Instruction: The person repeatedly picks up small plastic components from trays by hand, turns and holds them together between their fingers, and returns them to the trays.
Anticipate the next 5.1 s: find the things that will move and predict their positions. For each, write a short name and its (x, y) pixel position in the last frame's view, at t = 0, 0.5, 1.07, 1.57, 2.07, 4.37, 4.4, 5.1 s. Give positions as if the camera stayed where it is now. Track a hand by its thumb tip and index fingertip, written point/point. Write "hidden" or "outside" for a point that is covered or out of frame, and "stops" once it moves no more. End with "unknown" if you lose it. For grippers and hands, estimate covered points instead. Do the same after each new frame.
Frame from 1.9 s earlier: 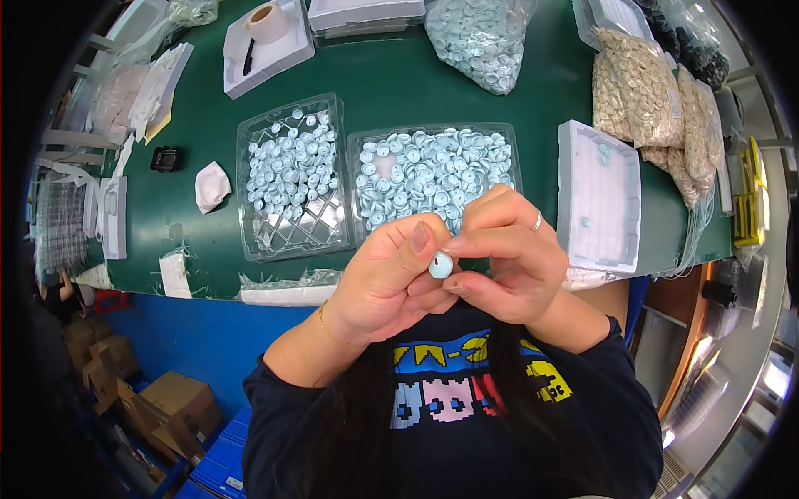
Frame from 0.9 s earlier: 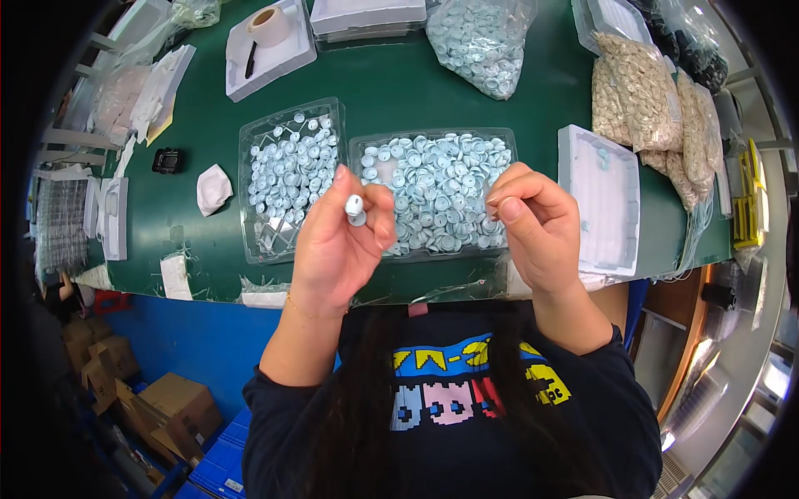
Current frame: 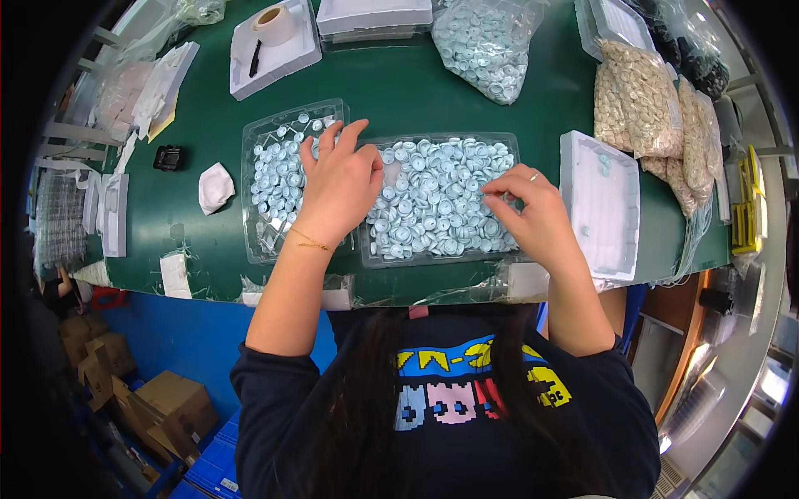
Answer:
light blue plastic cap: hidden (427, 205) (441, 241) (449, 251) (442, 252) hidden hidden hidden
light blue plastic cap: hidden (481, 177) (483, 237) (473, 247) (481, 252) hidden hidden hidden
left hand: (373, 171)/(372, 168) (416, 205)/(426, 194) (439, 250)/(438, 224) (447, 262)/(439, 240) (438, 254)/(445, 243) (395, 185)/(390, 180) (395, 185)/(390, 181) (427, 227)/(440, 212)
right hand: (495, 199)/(494, 191) (496, 184)/(490, 174) (489, 238)/(482, 221) (474, 255)/(483, 231) (483, 250)/(482, 226) (497, 203)/(495, 196) (496, 205)/(494, 198) (478, 230)/(475, 212)

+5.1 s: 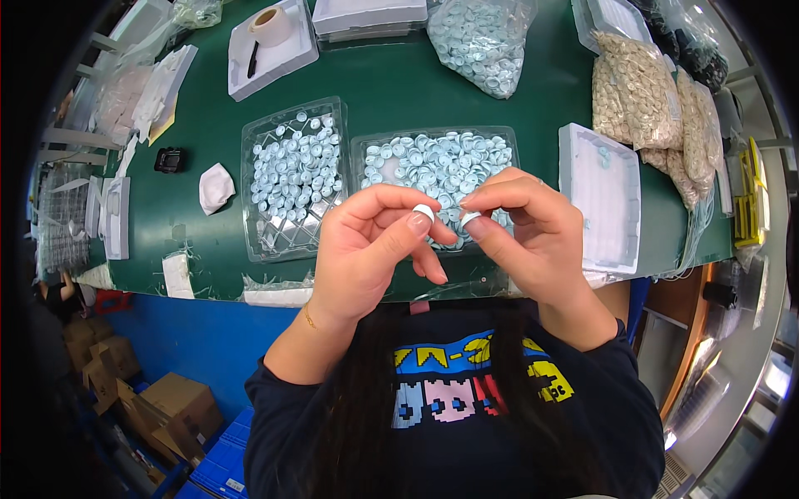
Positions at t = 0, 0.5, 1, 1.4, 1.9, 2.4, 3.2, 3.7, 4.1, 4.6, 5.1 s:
light blue plastic cap: (424, 212) (434, 234) (438, 239) (439, 242) (424, 233) (422, 228) hidden hidden hidden hidden hidden
light blue plastic cap: (469, 218) (455, 234) (461, 235) (464, 239) (480, 231) (479, 225) hidden hidden hidden hidden hidden
light blue plastic cap: hidden hidden hidden hidden hidden hidden hidden (419, 184) (434, 233) (434, 244) (434, 243)
light blue plastic cap: hidden hidden hidden hidden hidden hidden hidden (480, 185) (477, 227) (461, 247) (477, 243)
left hand: (421, 221)/(434, 206) (431, 244)/(435, 219) (437, 250)/(427, 228) (436, 249)/(421, 233) (423, 233)/(437, 234) (417, 228)/(440, 224) (384, 185)/(380, 180) (413, 190)/(416, 171) (431, 243)/(437, 208) (435, 256)/(426, 236) (430, 246)/(443, 239)
right hand: (473, 222)/(470, 204) (465, 236)/(467, 219) (467, 236)/(475, 217) (464, 239)/(479, 220) (483, 225)/(474, 204) (483, 220)/(473, 205) (503, 194)/(500, 187) (487, 189)/(482, 183) (481, 228)/(466, 213) (465, 250)/(465, 229) (478, 238)/(469, 220)

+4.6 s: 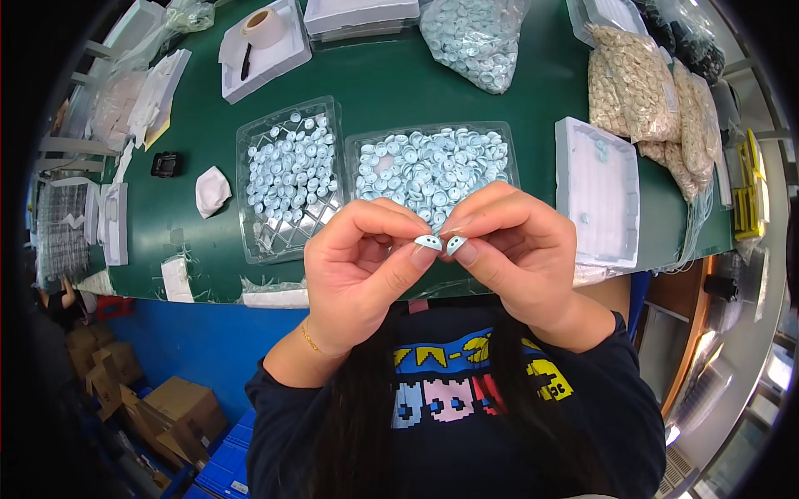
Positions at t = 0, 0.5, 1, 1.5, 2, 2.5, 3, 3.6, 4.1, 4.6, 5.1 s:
light blue plastic cap: (428, 242) (428, 241) (425, 238) (379, 205) hidden hidden hidden hidden hidden hidden hidden
light blue plastic cap: (456, 245) (472, 240) (476, 233) hidden hidden hidden hidden hidden hidden hidden hidden
light blue plastic cap: hidden hidden hidden hidden hidden (424, 208) (430, 238) (432, 251) (422, 235) (424, 231) hidden
light blue plastic cap: hidden hidden hidden hidden hidden (482, 202) (453, 242) (456, 248) (477, 238) (487, 221) hidden
left hand: (430, 254)/(420, 234) (424, 244)/(438, 236) (422, 237)/(442, 234) (371, 211)/(388, 174) (384, 175)/(380, 170) (421, 209)/(425, 195) (426, 249)/(417, 230) (431, 255)/(423, 236) (419, 232)/(439, 233) (421, 236)/(442, 224) (335, 152)/(339, 138)
right hand: (461, 247)/(459, 226) (473, 235)/(464, 217) (481, 226)/(467, 213) (486, 192)/(476, 182) (490, 194)/(487, 185) (483, 198)/(471, 192) (458, 247)/(459, 225) (461, 248)/(465, 233) (478, 230)/(463, 219) (482, 221)/(471, 208) (515, 167)/(504, 157)

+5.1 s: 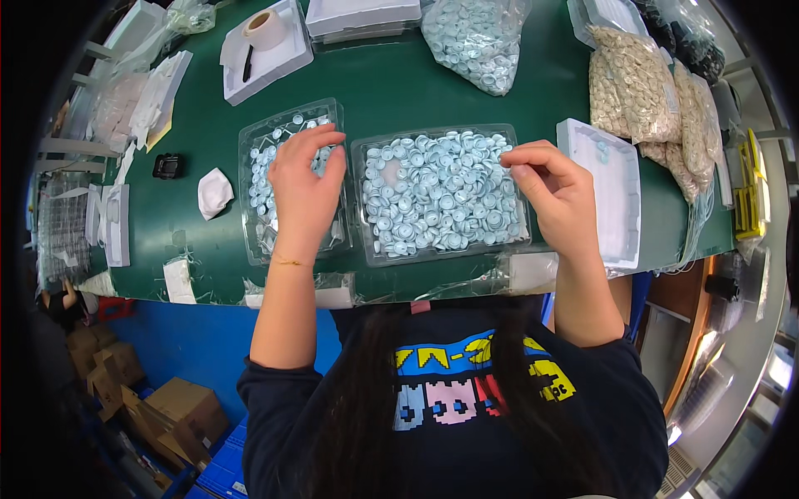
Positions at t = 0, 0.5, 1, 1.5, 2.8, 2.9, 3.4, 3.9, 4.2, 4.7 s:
light blue plastic cap: hidden hidden (423, 210) (430, 235) (438, 254) (429, 250) (424, 244) (424, 236) (424, 231) (417, 223)
light blue plastic cap: hidden hidden (482, 205) (465, 225) (460, 252) (466, 251) (474, 235) (472, 231) (469, 228) (457, 236)
left hand: (339, 154)/(343, 140) (380, 165)/(376, 162) (417, 208)/(431, 201) (423, 243)/(423, 224) (433, 255)/(425, 242) (427, 251)/(429, 244) (426, 243)/(441, 236) (424, 232)/(443, 232) (423, 227)/(440, 232) (414, 219)/(429, 225)
right hand: (517, 169)/(506, 159) (496, 200)/(489, 192) (487, 203)/(473, 193) (469, 229)/(455, 211) (465, 256)/(470, 227) (469, 252)/(468, 224) (479, 230)/(458, 223) (475, 225)/(452, 221) (476, 223)/(450, 219) (457, 230)/(438, 220)

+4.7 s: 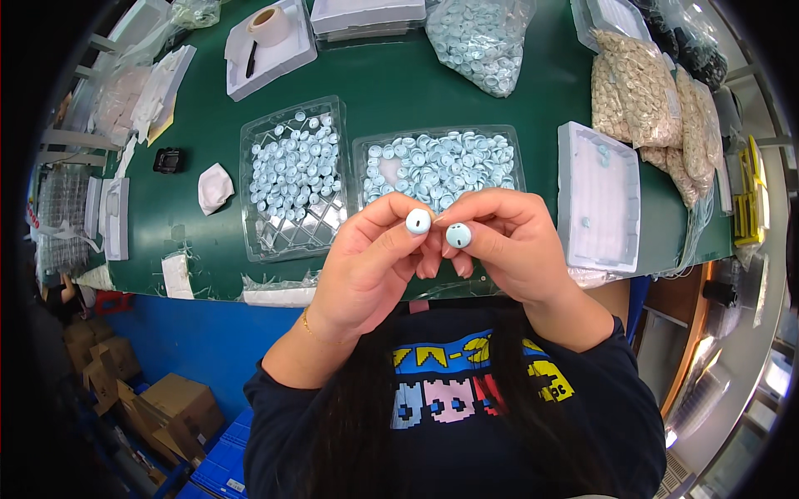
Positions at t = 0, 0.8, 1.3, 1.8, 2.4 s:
left hand: (415, 218)/(430, 225) (430, 216)/(432, 228) (316, 175)/(318, 162) (324, 208)/(303, 185) (403, 214)/(397, 180)
right hand: (459, 230)/(439, 220) (457, 220)/(441, 204) (489, 202)/(471, 196) (504, 205)/(496, 197) (470, 239)/(465, 198)

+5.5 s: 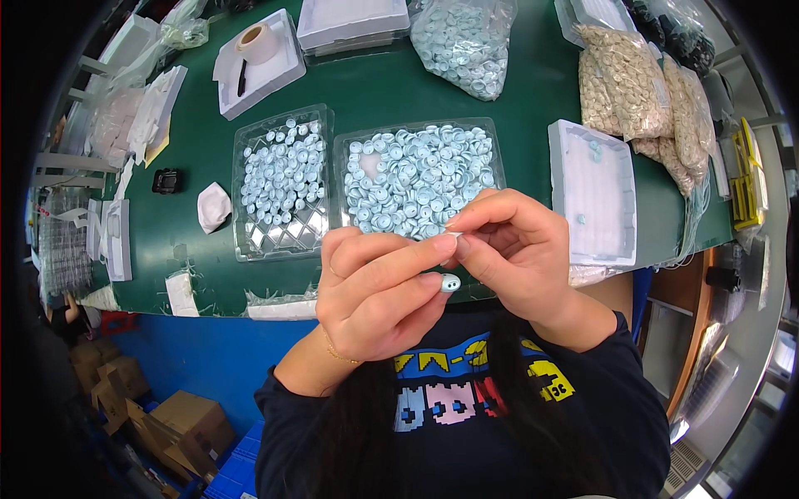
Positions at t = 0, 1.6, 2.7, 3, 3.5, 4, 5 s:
light blue plastic cap: (449, 283) (381, 238) hidden hidden hidden hidden hidden
light blue plastic cap: hidden hidden (438, 193) (445, 184) (452, 221) (456, 233) (450, 250)
light blue plastic cap: hidden hidden hidden hidden hidden (413, 232) (424, 253)
left hand: (434, 281)/(430, 282) (382, 242)/(399, 232) (412, 210)/(403, 202) (407, 195)/(395, 197) (415, 230)/(426, 215) (410, 235)/(421, 217) (411, 252)/(413, 242)
right hand: (458, 246)/(451, 225) (479, 202)/(471, 193) (445, 198)/(444, 189) (454, 190)/(446, 178) (461, 223)/(450, 205) (464, 236)/(456, 215) (457, 246)/(455, 223)

